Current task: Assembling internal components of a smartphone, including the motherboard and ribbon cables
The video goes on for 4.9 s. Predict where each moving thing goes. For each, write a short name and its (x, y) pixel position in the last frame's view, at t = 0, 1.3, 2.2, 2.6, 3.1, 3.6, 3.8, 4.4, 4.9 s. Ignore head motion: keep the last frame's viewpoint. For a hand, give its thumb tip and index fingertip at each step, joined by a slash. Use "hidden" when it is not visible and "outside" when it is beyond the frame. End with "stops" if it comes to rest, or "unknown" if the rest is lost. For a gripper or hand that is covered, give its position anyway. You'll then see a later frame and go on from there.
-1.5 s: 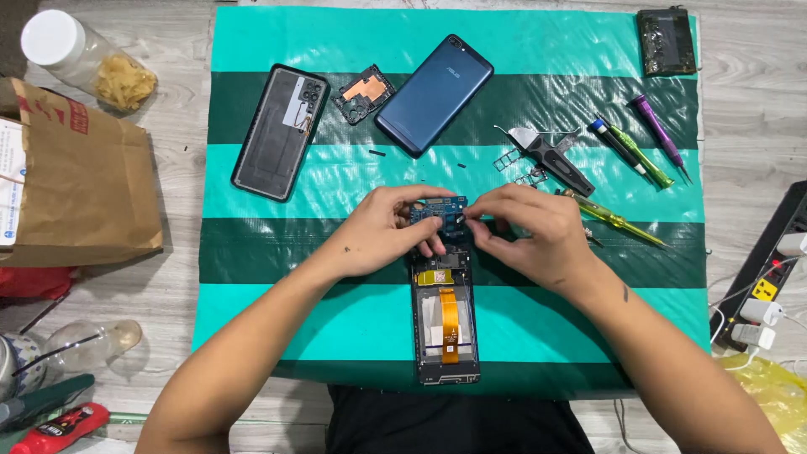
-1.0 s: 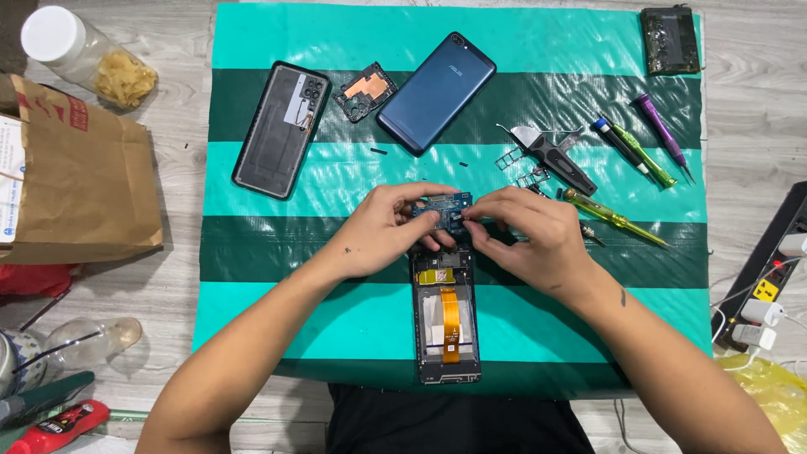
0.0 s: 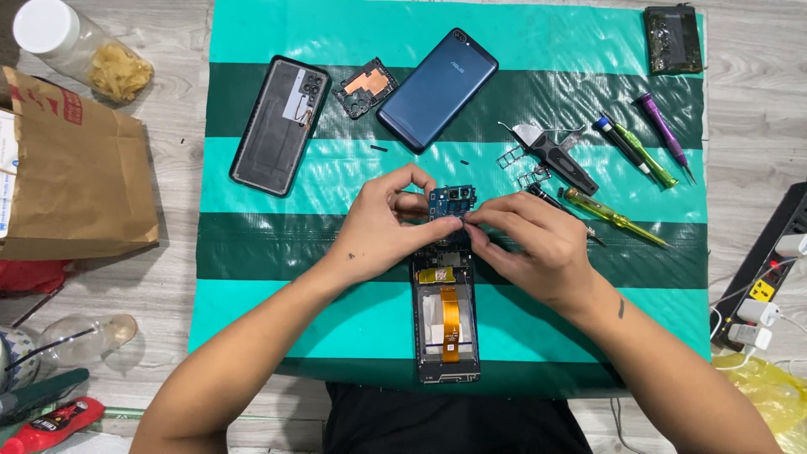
blue phone motherboard: (451, 206) (452, 214) (435, 190) (435, 194) (444, 206) (443, 207) (442, 204) (447, 209) (448, 209)
tiny camera module: hidden (477, 216) (482, 212) (484, 209) (487, 205) stops
left hand: (455, 224)/(437, 205) (452, 229)/(435, 209) (435, 206)/(425, 175) (434, 208)/(439, 169) (436, 221)/(452, 174) (436, 215)/(454, 180) (435, 212)/(452, 173) (438, 216)/(457, 179) (449, 218)/(463, 177)
right hand: (472, 222)/(471, 222) (472, 225)/(483, 230) (496, 201)/(489, 193) (489, 225)/(485, 219) (494, 207)/(488, 201) (490, 210)/(490, 213) (511, 189)/(514, 202) (470, 231)/(460, 231) (470, 227)/(461, 227)

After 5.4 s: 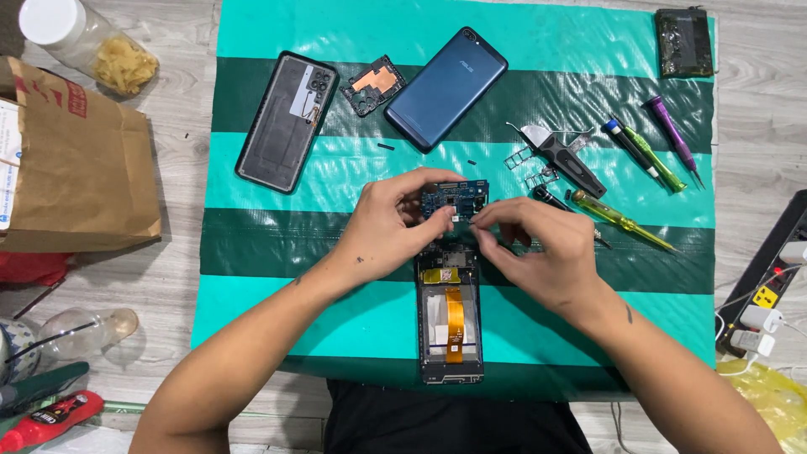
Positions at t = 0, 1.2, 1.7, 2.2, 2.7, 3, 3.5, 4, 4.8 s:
blue phone motherboard: (455, 202) (453, 209) (451, 212) (451, 196) (443, 204) (450, 205) (454, 209) (458, 214) (454, 218)
tiny camera module: (497, 202) (497, 202) (497, 202) (497, 202) (495, 205) (504, 193) (489, 210) (479, 221) hidden
left hand: (448, 209)/(464, 174) (460, 215)/(461, 192) (460, 220)/(461, 194) (451, 215)/(457, 182) (452, 219)/(454, 183) (456, 223)/(461, 186) (453, 222)/(464, 188) (454, 225)/(471, 196) (458, 221)/(472, 198)
right hand: (476, 227)/(479, 226) (481, 222)/(483, 226) (474, 218)/(491, 197) (525, 176)/(517, 172) (508, 207)/(502, 199) (507, 198)/(509, 191) (505, 209)/(493, 208) (489, 217)/(487, 214) (479, 227)/(474, 220)

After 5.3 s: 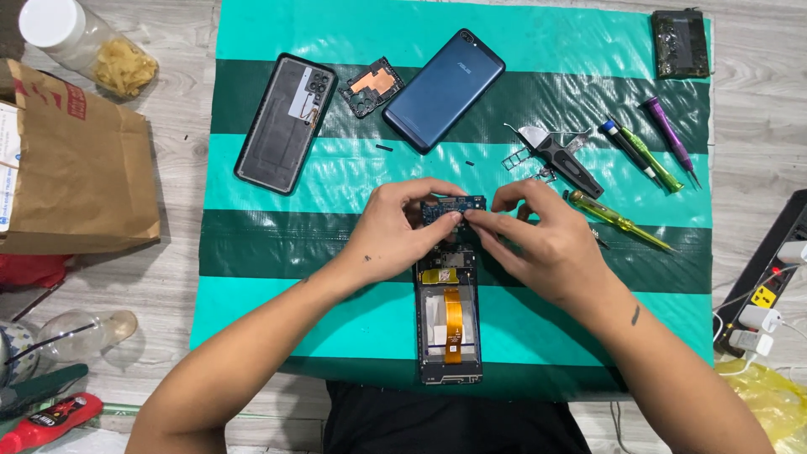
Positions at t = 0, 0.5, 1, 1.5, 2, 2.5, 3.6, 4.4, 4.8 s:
blue phone motherboard: (453, 212) (447, 206) (443, 205) (439, 195) (453, 195) (450, 200) (444, 251) (432, 243) (443, 254)
left hand: (450, 217)/(466, 190) (452, 214)/(455, 189) (443, 199)/(444, 157) (435, 191)/(432, 167) (436, 197)/(427, 185) (442, 206)/(443, 157) (430, 278)/(445, 231) (420, 266)/(425, 218) (430, 273)/(442, 234)
right hand: (484, 222)/(473, 214) (485, 226)/(469, 215) (497, 212)/(488, 206) (484, 274)/(482, 274) (470, 286)/(474, 275) (475, 257)/(487, 248) (471, 261)/(472, 251) (449, 304)/(473, 303) (475, 331)/(471, 324)

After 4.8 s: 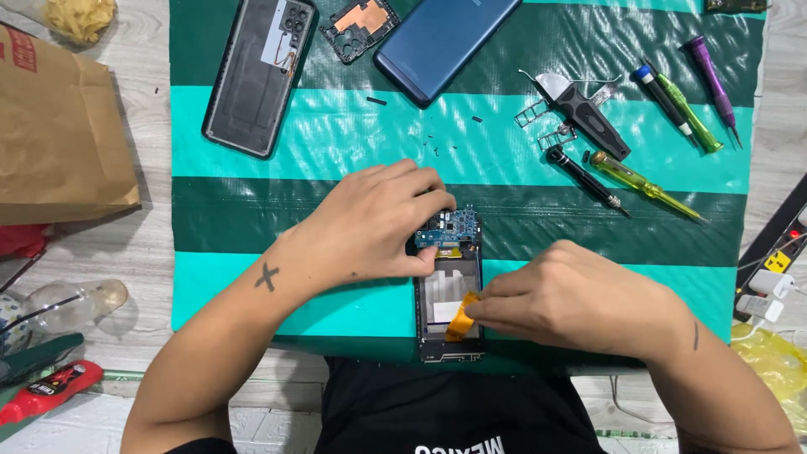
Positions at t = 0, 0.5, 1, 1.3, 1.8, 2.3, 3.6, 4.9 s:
orange ribbon cable: (463, 317) (455, 298) (454, 299) (447, 298) (451, 300) (450, 297) stops
left hand: (432, 250)/(446, 205) (436, 254)/(457, 206) (436, 259)/(452, 212) (439, 257)/(446, 217) (437, 259)/(443, 220) (431, 263)/(448, 215) (422, 259)/(414, 221) (444, 255)/(435, 212)
right hand: (483, 318)/(477, 309) (500, 285)/(540, 279) (473, 305)/(447, 281) (479, 309)/(447, 301) (476, 319)/(456, 312) (479, 252)/(478, 236) (449, 315)/(450, 268) (453, 273)/(456, 260)

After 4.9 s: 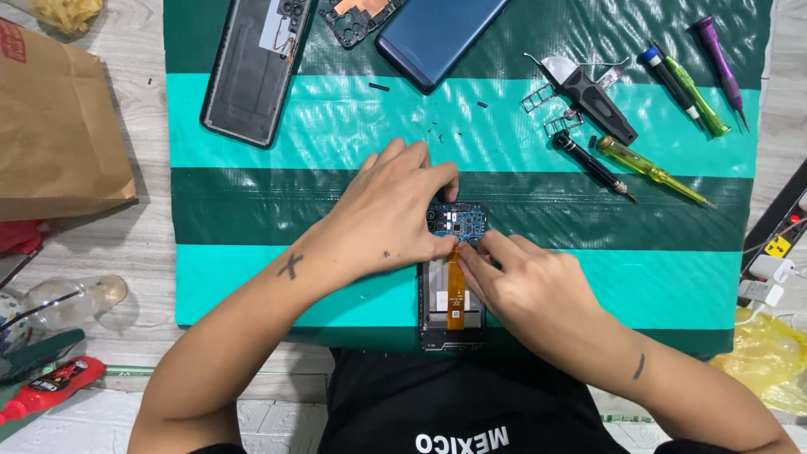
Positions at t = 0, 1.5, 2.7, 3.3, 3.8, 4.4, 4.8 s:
left hand: (453, 244)/(444, 201) (463, 243)/(452, 202) (453, 244)/(445, 203) (463, 240)/(454, 202) (456, 201)/(450, 205) (460, 201)/(457, 204) (438, 253)/(448, 198)
right hand: (463, 262)/(466, 248) (479, 272)/(475, 247) (470, 275)/(464, 248) (475, 266)/(475, 254) (475, 261)/(476, 255) (479, 262)/(476, 254) (494, 253)/(483, 245)

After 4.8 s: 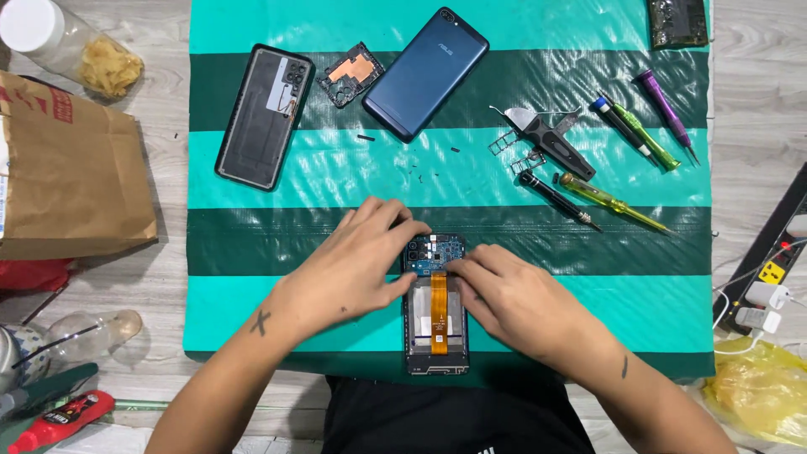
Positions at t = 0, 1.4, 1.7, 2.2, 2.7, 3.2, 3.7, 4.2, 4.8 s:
blue phone motherboard: (434, 255) (433, 265) (437, 270) (442, 286) (451, 288) (456, 285) (454, 280) (453, 279) (469, 289)
open black phone chassis: (435, 304) (450, 299) (457, 304) (460, 314) (466, 314) (469, 311) (470, 311) (467, 309) (474, 301)
orange ribbon cable: (439, 313) (464, 309) (473, 312) (477, 325) (484, 324) (486, 318) (487, 322) (486, 320) hidden
left hand: (408, 279)/(417, 231) (444, 283)/(425, 247) (455, 297)/(451, 228) (459, 314)/(452, 234) (467, 323)/(463, 233) (471, 320)/(466, 230) (469, 316)/(467, 223) (466, 314)/(464, 223) (480, 320)/(470, 241)
right hand: (459, 279)/(451, 273) (472, 277)/(479, 260) (486, 277)/(484, 263) (490, 284)/(495, 272) (494, 282)/(503, 271) (498, 276)/(500, 263) (501, 279)/(500, 268) (499, 278)/(498, 271) (501, 268)/(502, 265)

